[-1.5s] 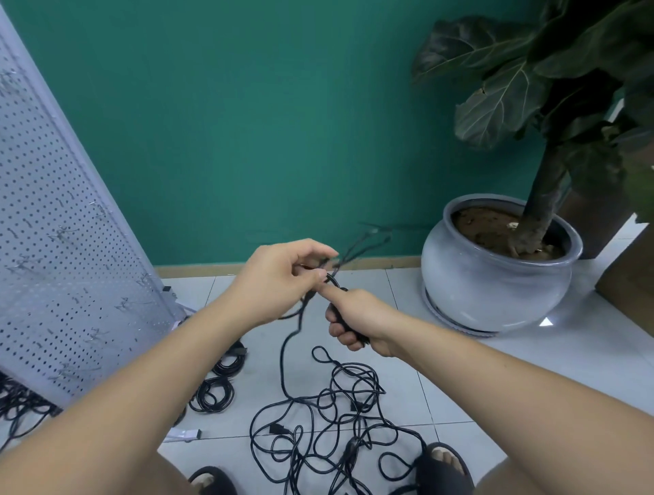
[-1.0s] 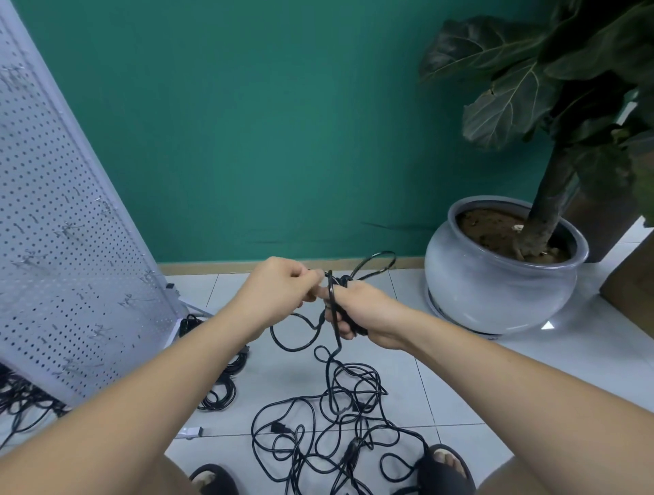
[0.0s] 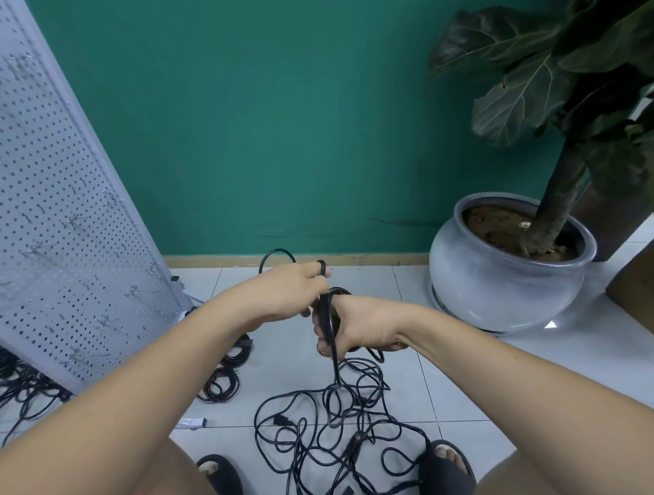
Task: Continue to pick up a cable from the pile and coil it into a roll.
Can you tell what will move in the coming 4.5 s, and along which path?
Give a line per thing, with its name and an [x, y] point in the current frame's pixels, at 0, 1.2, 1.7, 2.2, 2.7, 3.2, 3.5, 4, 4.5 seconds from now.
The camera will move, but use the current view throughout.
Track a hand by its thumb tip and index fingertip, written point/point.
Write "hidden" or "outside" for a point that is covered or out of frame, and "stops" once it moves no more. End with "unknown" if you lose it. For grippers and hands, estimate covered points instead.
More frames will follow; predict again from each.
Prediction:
black power cable: [329, 311] [324, 305] [286, 295] [302, 285] [340, 262] [357, 286] [353, 268] [397, 209] [383, 240]
left hand: [325, 281]/[333, 276] [322, 278]/[331, 272] [280, 267]/[297, 261] [292, 255]/[295, 247] [353, 273]/[352, 254] [326, 249]/[336, 254] [338, 254]/[350, 262] [376, 290]/[378, 298] [362, 255]/[358, 274]
right hand: [336, 354]/[324, 328] [330, 291]/[341, 299] [396, 278]/[403, 291] [343, 280]/[335, 288] [324, 239]/[314, 266] [338, 255]/[352, 275] [345, 224]/[356, 252] [383, 191]/[386, 215] [364, 224]/[384, 251]

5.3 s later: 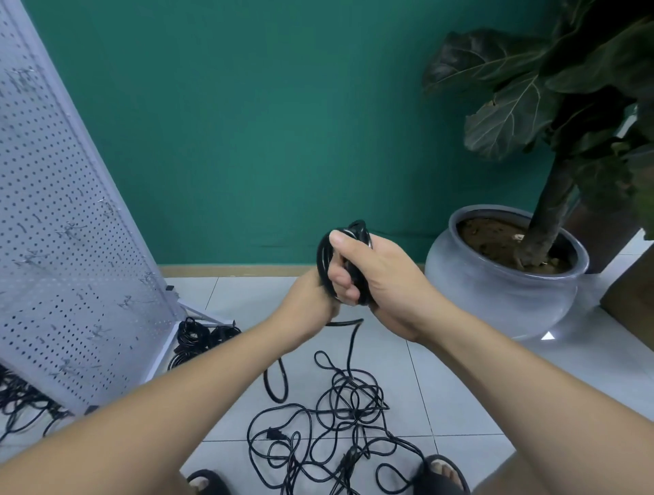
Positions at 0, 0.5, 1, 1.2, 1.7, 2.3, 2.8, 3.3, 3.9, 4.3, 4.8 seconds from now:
black power cable: [345, 262] [389, 219] [341, 288] [346, 304] [382, 276] [376, 274] [358, 283] [376, 229] [388, 235] [346, 308] [345, 277]
left hand: [338, 289]/[346, 287] [378, 322]/[383, 326] [338, 283]/[337, 282] [314, 270]/[317, 267] [262, 250]/[269, 252] [332, 287]/[352, 277] [326, 263]/[340, 267] [383, 295]/[378, 314] [354, 290]/[337, 296] [308, 242]/[303, 254] [326, 281]/[336, 293]
right hand: [333, 236]/[345, 274] [370, 204]/[382, 232] [332, 252]/[351, 296] [322, 284]/[353, 308] [366, 250]/[381, 276] [366, 241]/[380, 266] [347, 245]/[366, 271] [357, 209]/[370, 249] [359, 233]/[379, 254] [329, 263]/[344, 314] [347, 228]/[341, 272]

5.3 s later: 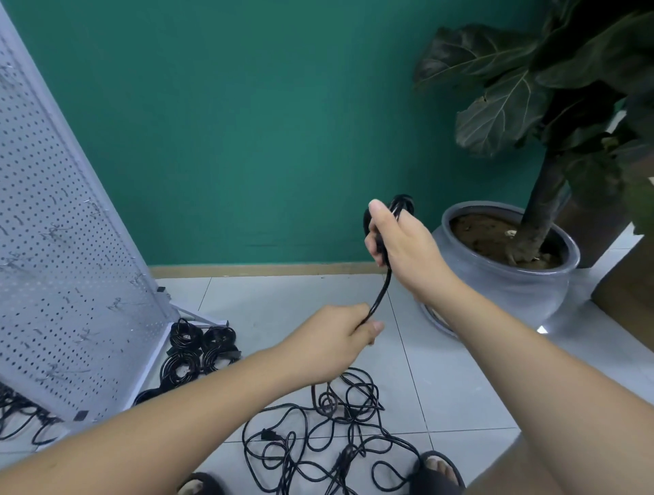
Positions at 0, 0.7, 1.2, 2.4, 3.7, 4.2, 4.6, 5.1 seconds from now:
black power cable: [386, 227] [337, 299] [359, 235] [334, 297] [334, 296] [332, 270] [357, 216] [363, 260]
left hand: [377, 319]/[363, 337] [317, 244]/[304, 251] [372, 317]/[361, 333] [310, 235]/[305, 274] [327, 256]/[315, 259] [325, 249]/[330, 265] [368, 297]/[361, 323] [344, 278]/[331, 294]
right hand: [372, 205]/[376, 239] [315, 266]/[339, 303] [340, 222]/[360, 250] [319, 315]/[353, 302] [328, 235]/[329, 297] [317, 237]/[338, 262] [342, 191]/[359, 224] [336, 245]/[361, 286]

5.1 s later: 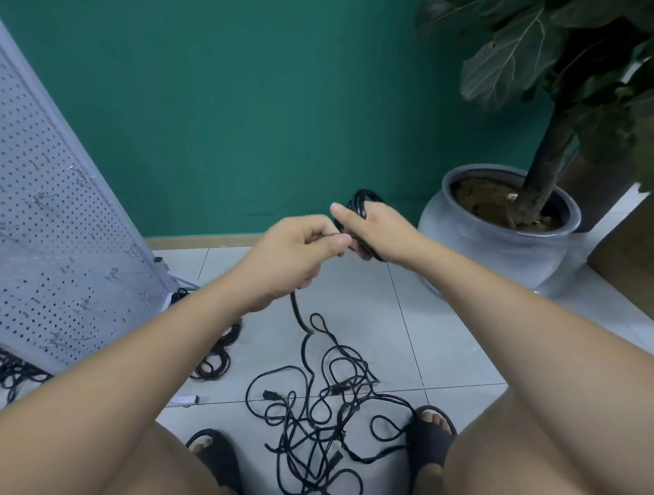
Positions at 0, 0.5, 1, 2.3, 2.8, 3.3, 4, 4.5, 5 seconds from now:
black power cable: [362, 219] [327, 267] [343, 203] [328, 255] [339, 188] [350, 203] [338, 263] [346, 189] [363, 170]
tangled black power cable: [327, 403] [327, 403] [327, 403] [327, 403] [327, 403] [327, 403] [327, 403] [333, 358] [342, 364]
left hand: [342, 237]/[330, 254] [293, 192]/[289, 209] [351, 254]/[354, 275] [294, 173]/[293, 228] [339, 252]/[346, 299] [346, 265]/[337, 276] [294, 183]/[294, 234] [328, 274]/[332, 292] [349, 300]/[338, 305]
right hand: [334, 205]/[360, 248] [308, 210]/[317, 263] [333, 168]/[346, 197] [300, 234]/[324, 254] [328, 167]/[343, 181] [308, 208]/[346, 219] [315, 254]/[336, 263] [345, 171]/[361, 176] [349, 174]/[352, 193]

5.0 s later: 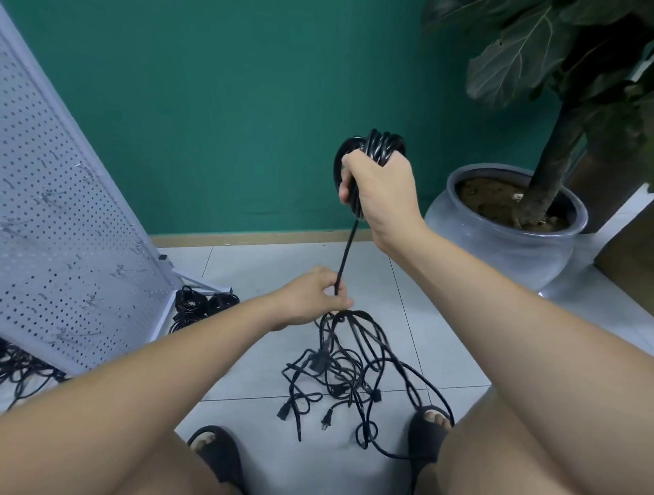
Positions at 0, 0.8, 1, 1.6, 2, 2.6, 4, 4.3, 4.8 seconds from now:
black power cable: [368, 168] [380, 190] [361, 226] [352, 256] [383, 233] [355, 250] [328, 271] [328, 281] [309, 266]
tangled black power cable: [345, 362] [343, 371] [327, 367] [294, 333] [311, 324] [316, 315] [318, 309] [309, 318] [323, 309]
left hand: [352, 299]/[341, 303] [355, 288]/[354, 306] [345, 278]/[341, 294] [331, 259]/[315, 236] [322, 274]/[323, 268] [325, 264]/[338, 261] [315, 288]/[343, 250] [314, 286]/[320, 257] [295, 257]/[305, 242]
right hand: [354, 172]/[357, 191] [336, 196]/[372, 204] [320, 243]/[357, 248] [339, 262]/[347, 256] [369, 233]/[384, 231] [343, 254]/[361, 259] [341, 315]/[338, 300] [293, 263]/[316, 294] [336, 243]/[332, 262]

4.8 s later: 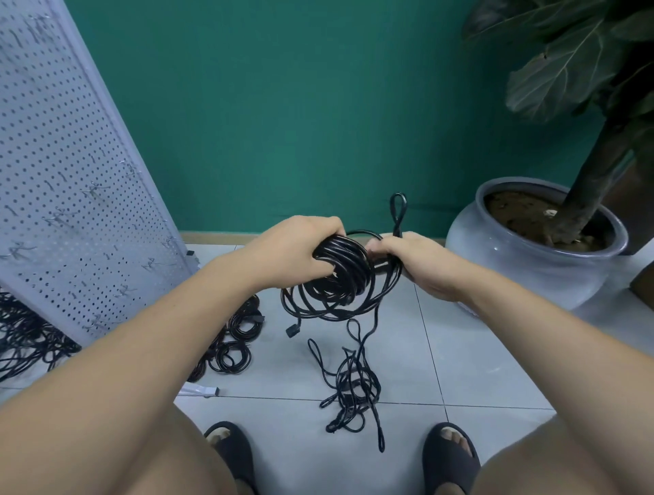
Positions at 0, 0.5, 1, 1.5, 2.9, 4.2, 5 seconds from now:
black power cable: [339, 272] [340, 265] [335, 245] [293, 205] [367, 231] [373, 242] [388, 237]
tangled black power cable: [358, 316] [328, 340] [334, 333] [338, 303] [353, 380] stops
left hand: [326, 262]/[337, 248] [325, 257]/[336, 244] [323, 239]/[335, 223] [279, 198]/[285, 186] [321, 232]/[337, 231] [371, 247]/[358, 227] [325, 211]/[322, 223]
right hand: [368, 251]/[362, 270] [361, 231]/[366, 246] [354, 299]/[348, 238] [365, 286]/[389, 303] [371, 233]/[372, 223] [378, 242]/[380, 234] [382, 228]/[403, 233]

